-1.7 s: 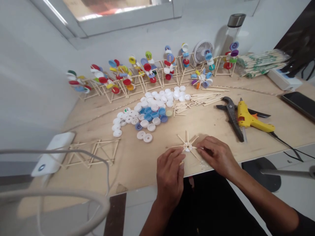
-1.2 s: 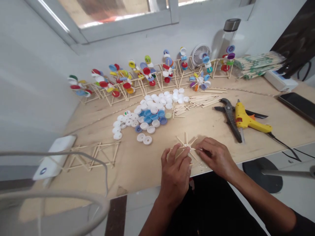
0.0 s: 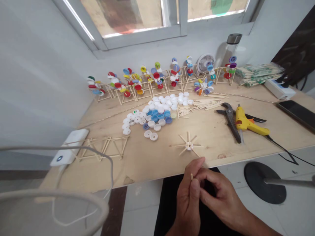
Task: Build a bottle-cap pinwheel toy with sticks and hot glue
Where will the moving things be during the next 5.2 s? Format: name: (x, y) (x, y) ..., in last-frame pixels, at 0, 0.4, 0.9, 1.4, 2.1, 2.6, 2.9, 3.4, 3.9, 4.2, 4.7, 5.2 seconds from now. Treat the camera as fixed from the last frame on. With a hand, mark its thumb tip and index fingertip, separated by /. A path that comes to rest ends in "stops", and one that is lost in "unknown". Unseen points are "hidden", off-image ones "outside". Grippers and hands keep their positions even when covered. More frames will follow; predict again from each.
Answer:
yellow hot glue gun: (245, 123) (245, 123) (245, 123) (245, 123) (243, 120) (245, 152) (225, 174) (223, 170) (224, 172) (224, 174) (235, 168) (252, 121)
short wooden stick: (192, 177) (211, 164) (203, 157) (192, 158) (187, 163) (186, 159) (185, 159) (186, 157) (186, 158) (185, 159) (186, 159) (190, 159)
left hand: (196, 181)/(201, 163) (178, 153)/(181, 145) (189, 166)/(193, 162) (195, 160)/(196, 164) (189, 163)/(190, 164) (187, 161)/(188, 162) (186, 162)/(187, 162) (187, 162)/(188, 163) (188, 162)/(188, 163) (187, 162)/(188, 163) (188, 163)/(189, 163) (192, 165)/(194, 166)
right hand: (195, 186)/(194, 191) (209, 169)/(211, 173) (207, 162)/(205, 165) (214, 159)/(210, 156) (246, 127)/(245, 120) (230, 161)/(226, 156) (215, 179)/(216, 177) (214, 174)/(220, 176) (214, 174)/(224, 177) (214, 176)/(222, 179) (222, 171)/(227, 173) (251, 126)/(252, 123)

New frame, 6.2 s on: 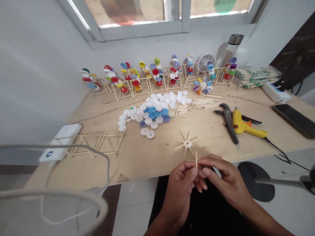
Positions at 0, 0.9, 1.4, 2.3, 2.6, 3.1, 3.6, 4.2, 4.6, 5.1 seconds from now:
short wooden stick: (196, 160) (194, 146) stops
left hand: (199, 167)/(201, 168) (185, 158)/(186, 151) (184, 157)/(187, 152) (184, 157)/(187, 152) (183, 158)/(186, 151) (192, 160)/(190, 143) (192, 160)/(190, 143) (190, 158)/(188, 142) (179, 154)/(181, 149) (177, 152)/(180, 150)
right hand: (204, 171)/(197, 166) (198, 148)/(197, 148) (197, 147)/(196, 149) (196, 148)/(195, 149) (198, 148)/(195, 149) (203, 147)/(199, 146) (214, 142)/(210, 140) (239, 142)/(230, 140) (247, 131)/(245, 123) (249, 128)/(246, 123)

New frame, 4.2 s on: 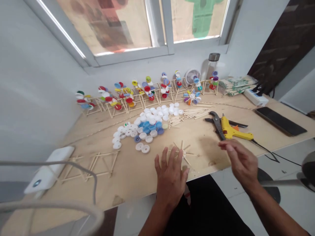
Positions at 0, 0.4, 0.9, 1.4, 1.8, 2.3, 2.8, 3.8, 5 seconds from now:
yellow hot glue gun: (230, 130) (227, 128) (229, 127) (218, 140) (204, 157) (202, 160) (200, 160) (195, 157) (202, 159)
left hand: (186, 168)/(182, 152) (174, 165)/(176, 160) (172, 164)/(175, 161) (172, 160)/(175, 160) (171, 160)/(174, 159) stops
right hand: (226, 147)/(219, 145) (235, 134)/(233, 127) (237, 132)/(234, 127) unknown

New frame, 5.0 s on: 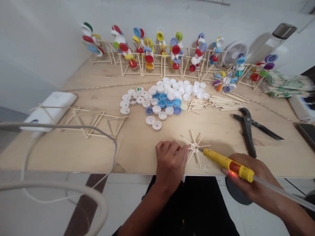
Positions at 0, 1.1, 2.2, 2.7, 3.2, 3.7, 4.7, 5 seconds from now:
yellow hot glue gun: (228, 165) (222, 164) (226, 166) (228, 172) (233, 177) (230, 174) (230, 175) (227, 174)
right hand: (226, 170)/(232, 175) (220, 170)/(228, 174) (222, 170)/(232, 176) (222, 175)/(232, 181) (224, 178)/(232, 182) (222, 174)/(228, 178) stops

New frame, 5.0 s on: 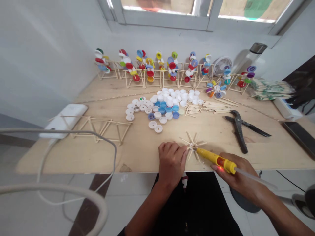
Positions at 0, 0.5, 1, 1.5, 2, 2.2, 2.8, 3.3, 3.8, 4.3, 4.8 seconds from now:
yellow hot glue gun: (217, 160) (215, 153) (222, 158) (285, 144) (254, 131) (253, 131) (262, 136) stops
left hand: (186, 151)/(188, 150) (186, 151)/(189, 150) (186, 151)/(188, 151) (185, 151)/(189, 151) (186, 151)/(189, 151) (185, 151)/(189, 151) (174, 153)/(178, 152) (171, 153)/(174, 153) stops
right hand: (214, 165)/(221, 170) (212, 157)/(218, 162) (217, 163)/(221, 166) (265, 144)/(267, 139) (257, 136)/(256, 132) (254, 137)/(254, 131) (244, 144)/(243, 139) (198, 120)/(196, 120) (191, 115)/(191, 117) (188, 115)/(190, 116) (203, 128)/(203, 131)

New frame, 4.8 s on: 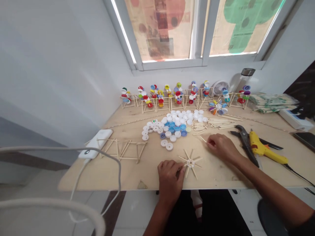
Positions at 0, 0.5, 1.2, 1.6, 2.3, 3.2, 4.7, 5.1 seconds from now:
short wooden stick: (203, 139) (211, 147) (211, 148) (211, 148) (211, 148) (211, 148) (211, 148) hidden
white bottle cap with hole: (169, 146) (169, 146) (170, 147) (169, 146) (183, 162) (191, 162) stops
left hand: (182, 168)/(185, 168) (183, 168)/(185, 167) (167, 150)/(168, 146) (170, 150)/(171, 151) (181, 165)/(181, 165) (190, 167)/(192, 163) (183, 168)/(186, 166) (183, 167)/(186, 166)
right hand: (209, 142)/(210, 146) (216, 149)/(217, 152) (215, 163)/(211, 163) (216, 162)/(211, 163) (217, 161)/(213, 162) (217, 161)/(212, 162) (191, 163)/(191, 162) (190, 162)/(191, 162)

